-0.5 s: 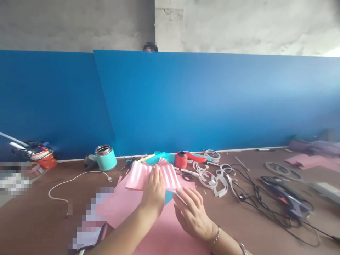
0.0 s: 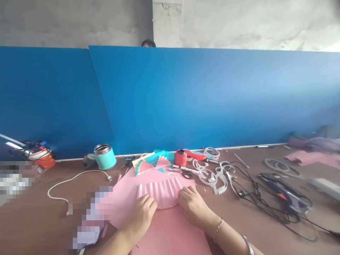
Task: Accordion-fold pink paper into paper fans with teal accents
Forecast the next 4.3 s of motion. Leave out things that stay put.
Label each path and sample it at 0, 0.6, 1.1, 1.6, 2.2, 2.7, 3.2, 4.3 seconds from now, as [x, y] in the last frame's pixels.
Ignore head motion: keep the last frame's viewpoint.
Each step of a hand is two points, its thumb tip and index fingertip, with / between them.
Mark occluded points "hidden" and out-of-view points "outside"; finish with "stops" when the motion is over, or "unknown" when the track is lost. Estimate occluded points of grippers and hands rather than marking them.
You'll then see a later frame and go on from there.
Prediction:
left hand: [149, 208]/[154, 215] [145, 207]/[152, 213] [145, 211]/[154, 216] [145, 210]/[159, 211] [137, 209]/[143, 219] [134, 208]/[141, 212] [139, 204]/[139, 211] [159, 207]/[164, 212]
right hand: [182, 202]/[181, 208] [178, 206]/[169, 198] [183, 204]/[180, 208] [185, 203]/[182, 209] [190, 203]/[186, 208] [190, 198]/[193, 202] unknown

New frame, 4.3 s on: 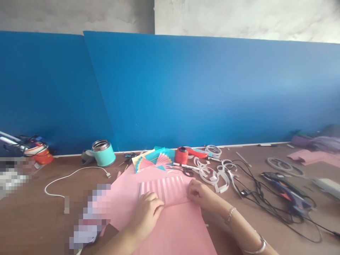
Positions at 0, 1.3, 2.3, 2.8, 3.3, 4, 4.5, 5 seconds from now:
pleated pink paper with teal edges: [164, 191] [166, 190] [163, 190] [163, 190] [168, 187] [170, 187] [170, 187] [168, 183]
left hand: [159, 205]/[164, 210] [158, 199]/[159, 202] [156, 212]/[161, 213] [162, 221]/[163, 205] [169, 216]/[169, 201] [162, 226]/[160, 201] [157, 222]/[157, 199] [164, 206]/[167, 207]
right hand: [192, 195]/[194, 198] [190, 195]/[196, 195] [194, 208]/[189, 210] [194, 208]/[188, 212] [183, 204]/[173, 193] [176, 217]/[165, 200] [179, 203]/[173, 205] [178, 192]/[177, 198]

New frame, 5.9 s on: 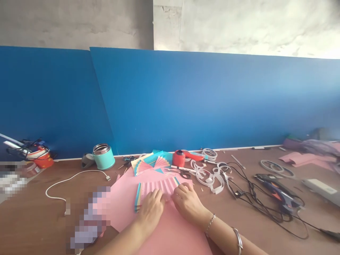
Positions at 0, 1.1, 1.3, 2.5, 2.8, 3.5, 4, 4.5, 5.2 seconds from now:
left hand: [158, 200]/[163, 202] [144, 206]/[147, 213] [142, 205]/[147, 210] [151, 206]/[157, 205] [154, 200]/[156, 207] [154, 201]/[157, 208] [155, 200]/[151, 206] [156, 200]/[148, 205] [164, 203]/[166, 203]
right hand: [177, 195]/[174, 200] [188, 200]/[183, 204] [192, 203]/[186, 203] [188, 196]/[188, 203] [188, 197]/[188, 202] [185, 199]/[181, 202] [182, 198]/[189, 202] [184, 194]/[188, 200] [179, 199]/[173, 202]

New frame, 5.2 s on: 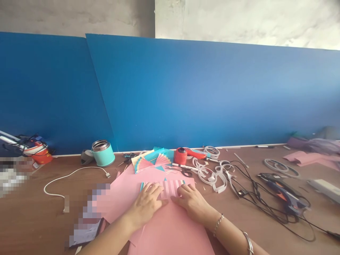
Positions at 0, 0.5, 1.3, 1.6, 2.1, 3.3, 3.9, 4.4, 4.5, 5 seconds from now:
pleated pink paper with teal edges: [165, 189] [164, 190] [165, 190] [165, 190] [165, 189] [162, 174] [162, 174] [166, 180] [166, 180] [167, 190]
left hand: [165, 202]/[167, 201] [155, 199]/[158, 200] [164, 233]/[161, 203] [161, 226]/[159, 201] [155, 222]/[159, 202] [169, 193]/[171, 192] [165, 177]/[169, 181] [156, 184]/[163, 186] [156, 190]/[162, 193] [157, 201]/[163, 204]
right hand: [180, 198]/[174, 201] [176, 207]/[164, 198] [172, 220]/[160, 205] [172, 220]/[161, 205] [171, 236]/[161, 203] [176, 191]/[178, 197] [176, 197]/[183, 200] [183, 198]/[181, 189] [181, 201]/[181, 187] [180, 196]/[178, 202]

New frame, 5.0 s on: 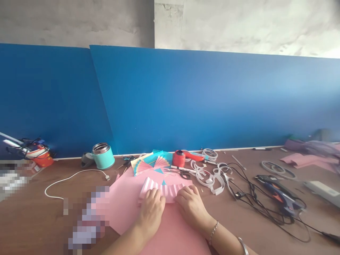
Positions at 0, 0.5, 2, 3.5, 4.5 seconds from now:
left hand: [155, 203]/[161, 206] [149, 206]/[153, 214] [148, 205]/[155, 204] [163, 197]/[159, 204] [169, 206]/[175, 206]
right hand: [178, 198]/[176, 204] [175, 201]/[173, 206] [190, 199]/[187, 203] [189, 195]/[194, 197] [179, 205]/[178, 209]

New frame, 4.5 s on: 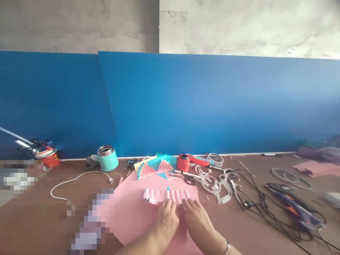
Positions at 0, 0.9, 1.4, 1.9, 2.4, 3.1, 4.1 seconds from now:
left hand: [173, 213]/[178, 213] [171, 228]/[176, 209] [148, 207]/[149, 206] [147, 210]/[149, 214] [146, 206]/[145, 213] [153, 212]/[157, 216] [163, 229]/[162, 213]
right hand: [184, 213]/[182, 217] [183, 216]/[176, 214] [177, 207]/[175, 208] [169, 208]/[166, 213] [170, 205]/[169, 212] [168, 208]/[166, 213] [167, 217]/[163, 219]

